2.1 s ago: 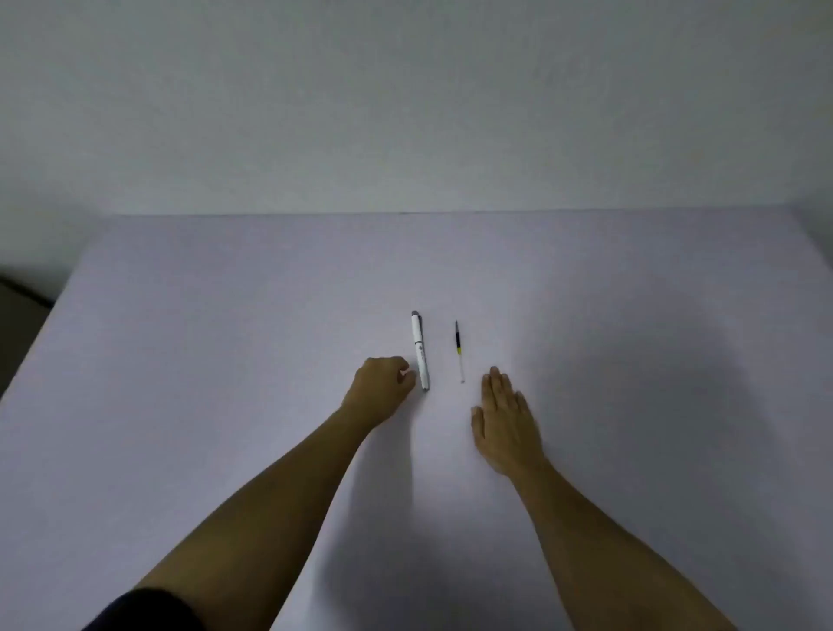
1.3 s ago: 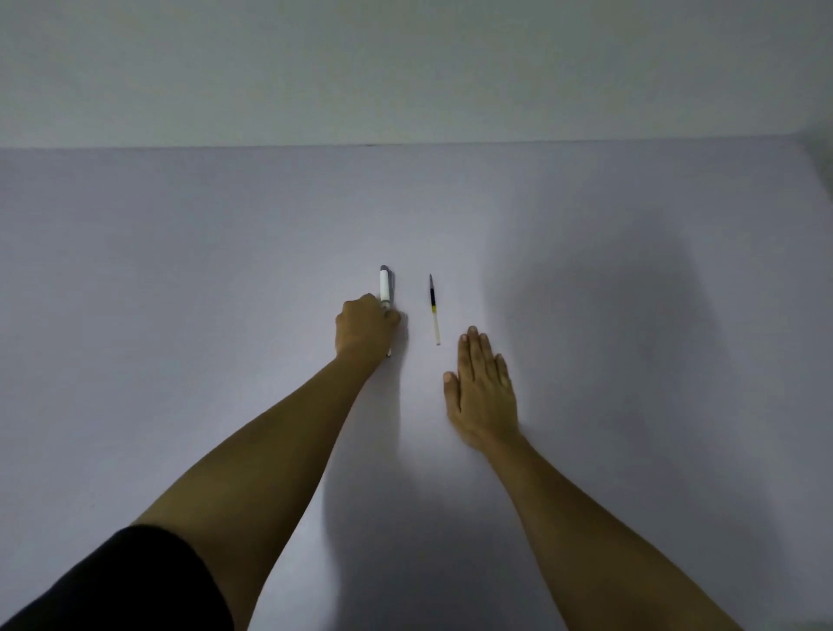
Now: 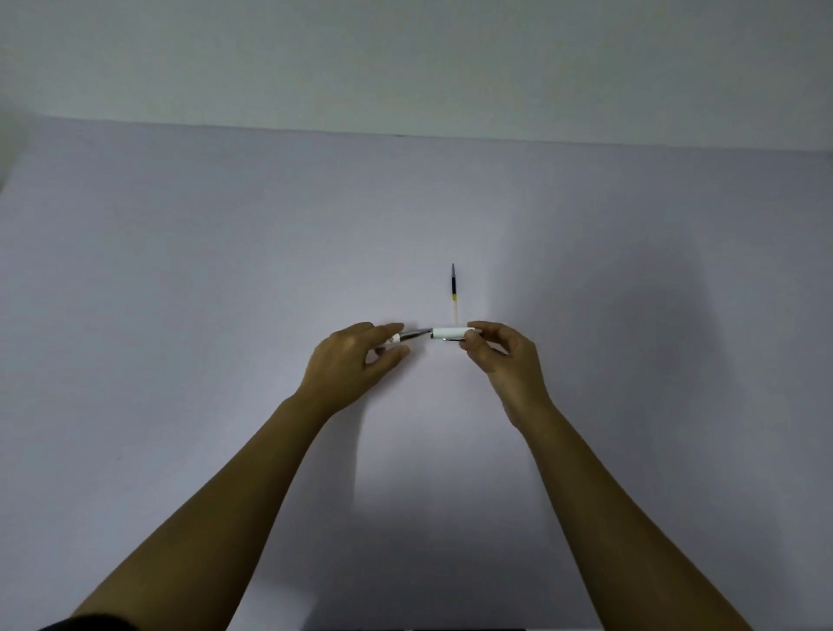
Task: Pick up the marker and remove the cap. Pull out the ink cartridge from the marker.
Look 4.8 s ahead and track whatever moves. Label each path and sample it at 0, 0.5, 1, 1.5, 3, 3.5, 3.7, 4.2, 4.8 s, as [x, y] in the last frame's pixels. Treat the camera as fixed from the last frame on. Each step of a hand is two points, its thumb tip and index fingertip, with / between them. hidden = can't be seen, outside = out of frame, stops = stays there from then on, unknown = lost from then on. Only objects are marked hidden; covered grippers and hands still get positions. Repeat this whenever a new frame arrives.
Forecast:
white marker barrel: [388, 342] [376, 353] [394, 362] [405, 374] [398, 365] [399, 363] [400, 368] [406, 371] [403, 377]
white marker cap with clip: [454, 334] [443, 366] stops
metal marker tip section: [415, 334] [406, 329] [434, 348] [451, 367] [445, 356] [441, 357] [449, 357] [446, 362] [444, 365]
left hand: [397, 344]/[396, 322] [379, 354]/[383, 342] [388, 367]/[396, 356] [399, 382]/[393, 372] [389, 370]/[384, 358] [390, 370]/[385, 357] [389, 375]/[386, 361] [394, 378]/[393, 364] [390, 382]/[389, 367]
right hand: [466, 337]/[467, 330] [456, 358]/[464, 352] [460, 332]/[453, 323] [440, 377]/[441, 358] [437, 354]/[437, 344] [441, 348]/[441, 348] [442, 361]/[444, 350] [446, 352]/[450, 354] [450, 361]/[448, 358]

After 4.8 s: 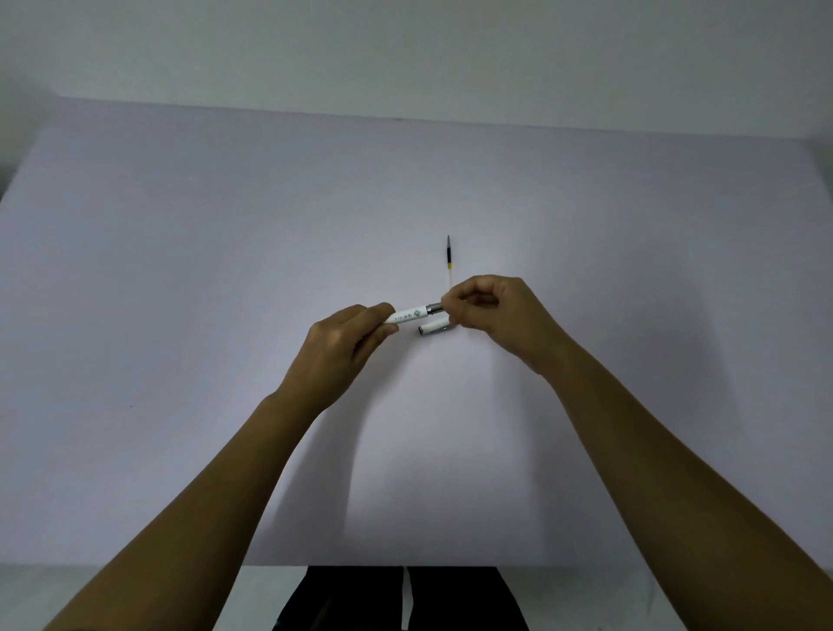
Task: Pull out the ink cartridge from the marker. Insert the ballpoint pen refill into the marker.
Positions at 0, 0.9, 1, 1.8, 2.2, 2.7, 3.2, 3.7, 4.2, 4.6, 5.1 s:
white marker barrel: [400, 317] [390, 315] [387, 316] [384, 307] [389, 306] [391, 311] [378, 298] [384, 291] [376, 293] [369, 297] [371, 284]
metal marker tip section: [437, 307] [460, 286] [472, 280] [444, 338] stops
white ink cartridge with black tip: hidden [428, 296] [424, 296] [418, 281] [423, 279] [462, 248] [464, 263] [461, 254] hidden hidden hidden
black and yellow ballpoint refill: [449, 265] [449, 265] [449, 265] [449, 265] [449, 265] [449, 265] [449, 265] [449, 265] [443, 259] [419, 250] [422, 236]
left hand: [388, 324]/[387, 313] [380, 322]/[380, 315] [377, 324]/[377, 317] [375, 313]/[375, 309] [380, 313]/[380, 307] [382, 317]/[382, 312] [369, 306]/[369, 304] [375, 299]/[376, 296] [367, 302]/[368, 297] [363, 303]/[364, 302] [362, 291]/[362, 299]
right hand: [443, 305]/[442, 302] [462, 292]/[464, 275] [480, 285]/[485, 272] [451, 331]/[464, 327] [444, 304]/[438, 297] [481, 239]/[474, 241] [462, 254]/[470, 257] [464, 240]/[472, 246] [445, 257]/[451, 247] [422, 248]/[423, 241] [427, 234]/[431, 235]

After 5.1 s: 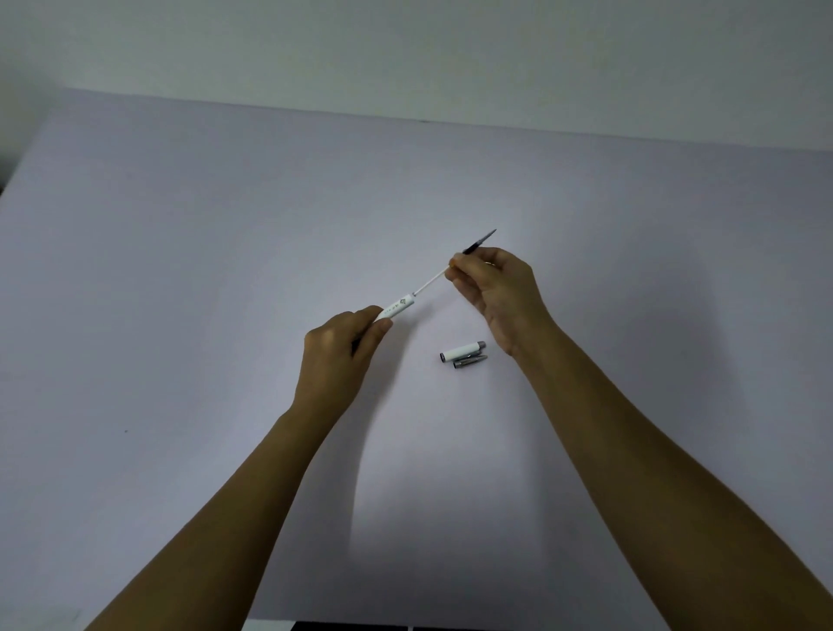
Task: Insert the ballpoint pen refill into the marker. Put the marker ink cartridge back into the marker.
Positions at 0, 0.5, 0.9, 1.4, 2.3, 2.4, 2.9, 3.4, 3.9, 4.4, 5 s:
white marker barrel: [392, 310] [399, 308] [406, 296] [414, 296] [406, 304] [404, 306] [403, 304] [410, 309] [412, 303] stops
metal marker tip section: [470, 362] [470, 362] [470, 362] [470, 362] [467, 363] [474, 370] [496, 335] [510, 262] [490, 267] [458, 292] [464, 287]
black and yellow ballpoint refill: [454, 261] [463, 268] [466, 264] [448, 281] [435, 283] [434, 285] [434, 284] [443, 292] [445, 289] hidden hidden
left hand: [382, 317]/[381, 325] [392, 314]/[392, 310] [391, 310]/[393, 304] [398, 306]/[396, 309] [391, 314]/[387, 321] [389, 317]/[386, 323] [388, 314]/[387, 320] [393, 318]/[394, 322] [395, 314]/[395, 316] [395, 309]/[401, 300] [395, 312]/[399, 302]
right hand: [456, 255]/[461, 256] [464, 263]/[468, 255] [490, 240]/[480, 244] [461, 266]/[458, 272] [477, 355]/[490, 357] [479, 361]/[492, 356] [508, 317]/[510, 305] [525, 259]/[529, 247] [505, 262]/[507, 250] [473, 284]/[468, 291] [467, 288]/[467, 281]

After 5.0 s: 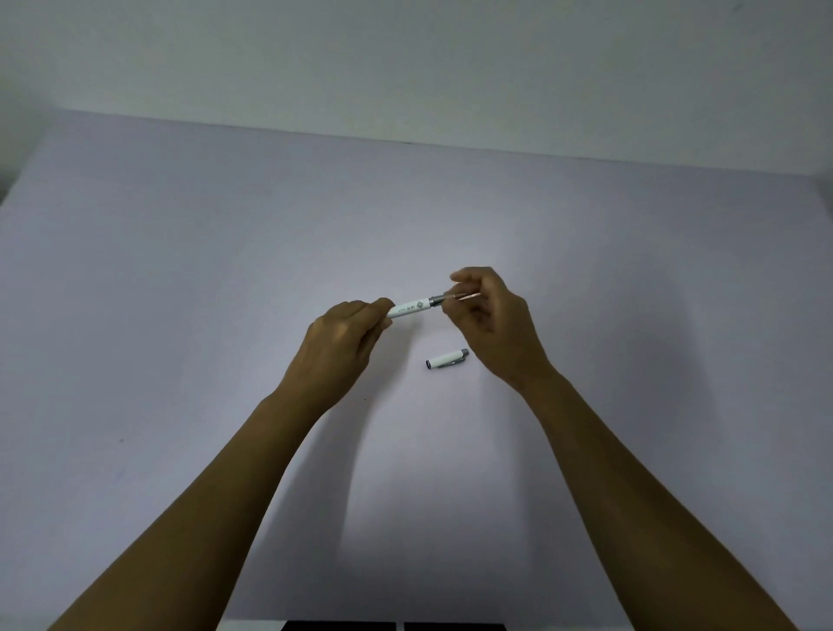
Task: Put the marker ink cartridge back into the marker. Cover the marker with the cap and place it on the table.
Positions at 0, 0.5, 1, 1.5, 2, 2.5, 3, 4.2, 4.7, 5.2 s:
white marker barrel: [402, 310] [406, 319] [404, 320] [406, 321] [405, 319] [407, 323] [389, 326] [380, 330] [394, 328] [415, 315]
white marker cap with clip: [446, 359] [446, 359] [446, 359] [446, 359] [446, 359] [446, 359] [446, 359] [447, 315] [433, 305] [421, 279]
metal marker tip section: [446, 298] [443, 313] [442, 317] [451, 316] [450, 315] [444, 320] [437, 318] [417, 325] hidden hidden
left hand: [384, 321]/[387, 312] [384, 328]/[389, 318] [383, 330]/[386, 319] [384, 331]/[387, 320] [381, 331]/[384, 322] [382, 334]/[386, 325] [366, 341]/[370, 330] [357, 341]/[361, 331] [379, 341]/[376, 338] [412, 324]/[406, 338]
right hand: [449, 299]/[449, 293] [446, 311]/[451, 306] [448, 307]/[453, 315] [450, 308]/[452, 314] [444, 313]/[449, 307] [447, 309]/[452, 318] [467, 331]/[458, 321] [457, 320]/[454, 301] [447, 309]/[446, 277] [473, 360]/[497, 329]

